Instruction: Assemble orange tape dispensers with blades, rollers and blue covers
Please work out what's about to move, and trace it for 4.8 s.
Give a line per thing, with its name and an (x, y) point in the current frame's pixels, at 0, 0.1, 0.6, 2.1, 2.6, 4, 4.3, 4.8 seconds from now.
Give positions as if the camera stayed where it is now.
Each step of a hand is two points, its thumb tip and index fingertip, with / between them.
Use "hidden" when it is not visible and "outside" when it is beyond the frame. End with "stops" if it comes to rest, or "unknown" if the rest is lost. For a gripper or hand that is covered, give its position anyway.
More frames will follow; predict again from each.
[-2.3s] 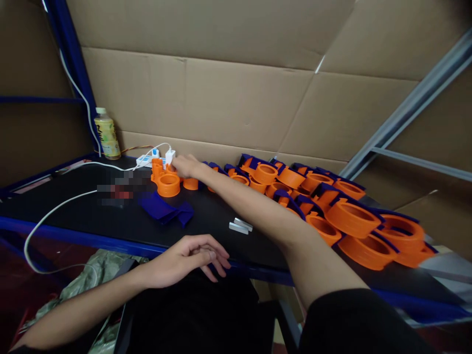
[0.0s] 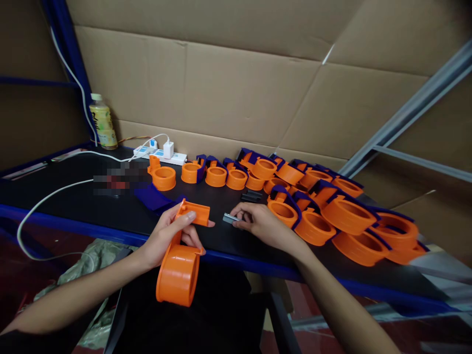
orange tape dispenser body: (181, 254) (181, 254) (189, 256) (195, 255) (200, 258) (179, 255) (181, 249) (186, 243)
serrated metal blade: (230, 218) (230, 216) (219, 214) (203, 207) (197, 206) (189, 200) (184, 196) (177, 192)
black roller: (250, 199) (250, 199) hidden (228, 201) (204, 213) (188, 207) (186, 203) (182, 199)
small blue side cap: hidden hidden hidden hidden hidden hidden (196, 191) (206, 194)
left hand: (197, 211)/(204, 218) (197, 212)/(204, 218) (207, 218)/(208, 214) (205, 216)/(208, 210) (210, 220)/(208, 213) (182, 200)/(194, 217) (180, 196)/(198, 214) (179, 194)/(194, 196)
right hand: (235, 221)/(233, 219) (234, 219)/(235, 219) (224, 215)/(217, 215) (235, 206)/(222, 196) (217, 220)/(207, 212) (188, 201)/(177, 196) (191, 196)/(188, 191) (206, 186)/(200, 189)

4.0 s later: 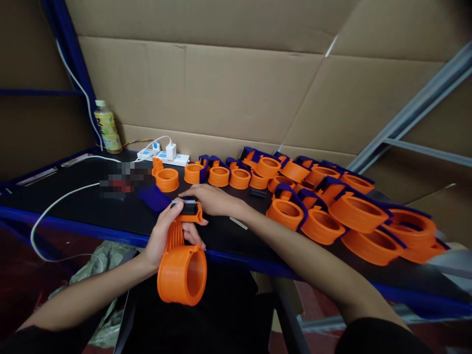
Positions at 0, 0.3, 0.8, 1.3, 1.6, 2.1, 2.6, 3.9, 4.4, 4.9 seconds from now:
orange tape dispenser body: (181, 256) (183, 250) (188, 244) (186, 245) (182, 251) (182, 253) (178, 251) (192, 257) (177, 284) (188, 284)
serrated metal blade: (187, 202) (184, 198) (178, 194) (181, 194) (183, 196) (184, 198) (182, 198) (183, 197) (172, 210) hidden
black roller: (189, 208) (186, 204) (182, 200) (186, 200) (186, 201) (187, 203) (186, 204) (184, 205) (173, 219) (194, 221)
small blue side cap: hidden (197, 192) (207, 195) (197, 198) (196, 205) (199, 203) (197, 206) (202, 208) (191, 225) hidden
left hand: (183, 201)/(195, 218) (180, 197)/(199, 215) (179, 195)/(195, 197) (183, 196)/(195, 203) (184, 198)/(195, 211) (188, 202)/(194, 207) (187, 204)/(191, 213) (178, 216)/(194, 192) (165, 230)/(196, 216) (169, 220)/(202, 214)
right hand: (190, 202)/(179, 197) (193, 197)/(190, 192) (207, 186)/(201, 190) (199, 204)/(193, 193) (202, 213)/(193, 196) (205, 212)/(197, 192) (200, 215)/(194, 195) (221, 187)/(200, 186) unknown

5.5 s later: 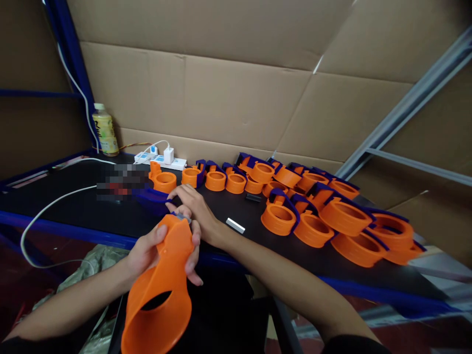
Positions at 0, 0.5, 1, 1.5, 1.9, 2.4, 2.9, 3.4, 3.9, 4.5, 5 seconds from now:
orange tape dispenser body: (162, 285) (183, 234) (205, 237) (207, 237) (207, 238) (208, 240) (197, 254) (190, 270) (195, 281) (192, 283) (195, 279)
serrated metal blade: hidden hidden hidden hidden hidden (166, 204) (158, 220) (169, 265) (176, 290) (172, 298) (174, 297)
small blue side cap: hidden hidden (166, 210) (170, 211) (170, 212) (171, 216) (165, 246) (176, 301) (175, 326) (169, 330) (171, 325)
curved blue cover: (156, 198) (213, 174) (210, 210) (213, 214) (212, 214) (212, 216) (206, 235) (216, 280) (219, 283) (214, 286) (212, 279)
left hand: (163, 222)/(189, 219) (151, 187)/(170, 172) (171, 208)/(174, 189) (175, 210)/(176, 192) (176, 212)/(175, 195) (180, 218)/(177, 194) (179, 252)/(174, 197) (198, 317)/(192, 236) (202, 321)/(196, 261) (193, 314)/(199, 277) (190, 298)/(198, 276)
right hand: (171, 203)/(171, 202) (235, 182)/(234, 171) (235, 208)/(225, 200) (236, 210)/(228, 203) (235, 211)/(228, 204) (235, 212)/(228, 205) (232, 225)/(225, 224) (220, 258)/(216, 248) (224, 259)/(222, 252) (222, 267)/(223, 261) (221, 263)/(225, 262)

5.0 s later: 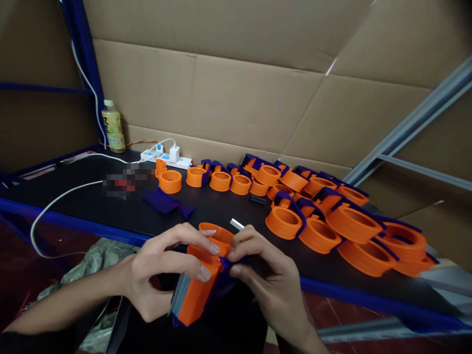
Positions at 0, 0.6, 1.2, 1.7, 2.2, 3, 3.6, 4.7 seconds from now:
orange tape dispenser body: (201, 277) (199, 278) (199, 232) (240, 168) (240, 168) (240, 168) hidden (243, 167)
orange tape dispenser body: (168, 179) (168, 179) (168, 179) (168, 179) (168, 179) (168, 179) (168, 179) (188, 229)
serrated metal blade: (180, 294) (181, 293) (164, 202) hidden hidden hidden hidden hidden
small blue side cap: (177, 322) (177, 320) (170, 218) hidden hidden hidden hidden hidden
curved blue cover: (223, 278) (222, 279) (208, 217) (241, 153) (241, 154) (240, 155) hidden (242, 155)
left hand: (196, 296)/(206, 274) (198, 300)/(208, 276) (186, 226)/(179, 190) (199, 218)/(204, 190) (215, 256)/(233, 235) (215, 260)/(232, 243) (217, 261)/(234, 245) (186, 201)/(196, 192)
right hand: (228, 263)/(232, 263) (227, 264)/(231, 265) (225, 256)/(216, 227) (246, 162)/(246, 157) unknown

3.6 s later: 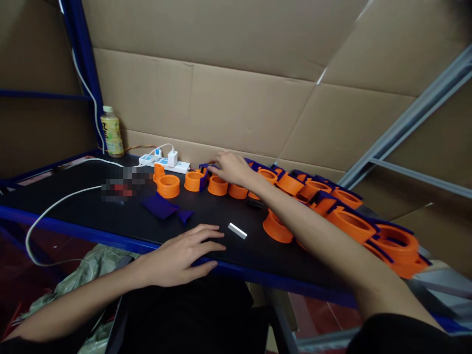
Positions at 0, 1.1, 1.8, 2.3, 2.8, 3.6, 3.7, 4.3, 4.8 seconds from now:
orange tape dispenser body: (167, 184) (185, 234) (181, 255) (182, 258) (186, 260) (198, 259) (200, 258) (207, 265) (212, 265)
serrated metal blade: (237, 231) hidden (218, 267) (225, 217) (228, 211) (227, 214) (225, 214) (225, 209) (221, 212)
left hand: (215, 266)/(231, 249) (184, 205)/(194, 197) (196, 210)/(201, 217) (200, 214)/(203, 218) (204, 217)/(205, 218) (206, 220)/(206, 214) (206, 221)/(206, 214) (213, 229)/(205, 220) (219, 241)/(201, 228)
right hand: (210, 167)/(209, 164) (219, 263)/(206, 256) (229, 266)/(217, 262) (228, 217)/(229, 208) (227, 200)/(228, 197) (224, 201)/(222, 193) (223, 201)/(221, 193) (226, 197)/(224, 191) (222, 200)/(219, 194)

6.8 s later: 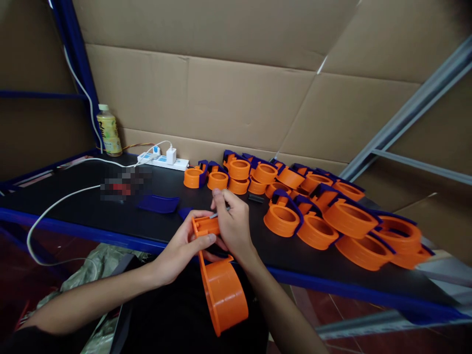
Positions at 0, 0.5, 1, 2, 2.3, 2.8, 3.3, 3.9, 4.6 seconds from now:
orange tape dispenser body: (219, 277) (214, 276) (191, 267) (191, 261) (197, 254) (200, 257) (202, 260) (190, 266) (174, 257)
serrated metal blade: (215, 215) (197, 215) (203, 211) (200, 207) (196, 203) (195, 204) (186, 207) hidden hidden
black roller: (256, 199) (256, 199) (245, 199) (231, 199) (216, 202) (203, 208) (192, 211) (193, 210) (181, 203)
left hand: (217, 235)/(214, 215) (213, 232)/(212, 213) (201, 214)/(207, 210) (195, 209)/(204, 209) (193, 206)/(202, 204) (192, 205)/(201, 207) (200, 215)/(199, 206) (190, 212)/(193, 211) (176, 200)/(191, 209)
right hand: (217, 190)/(216, 209) (204, 201)/(190, 204) (234, 201)/(243, 189) (236, 208)/(226, 195) (217, 209)/(209, 196) (213, 210)/(200, 193) (210, 218)/(191, 203) (208, 235)/(177, 217) (195, 220)/(181, 211)

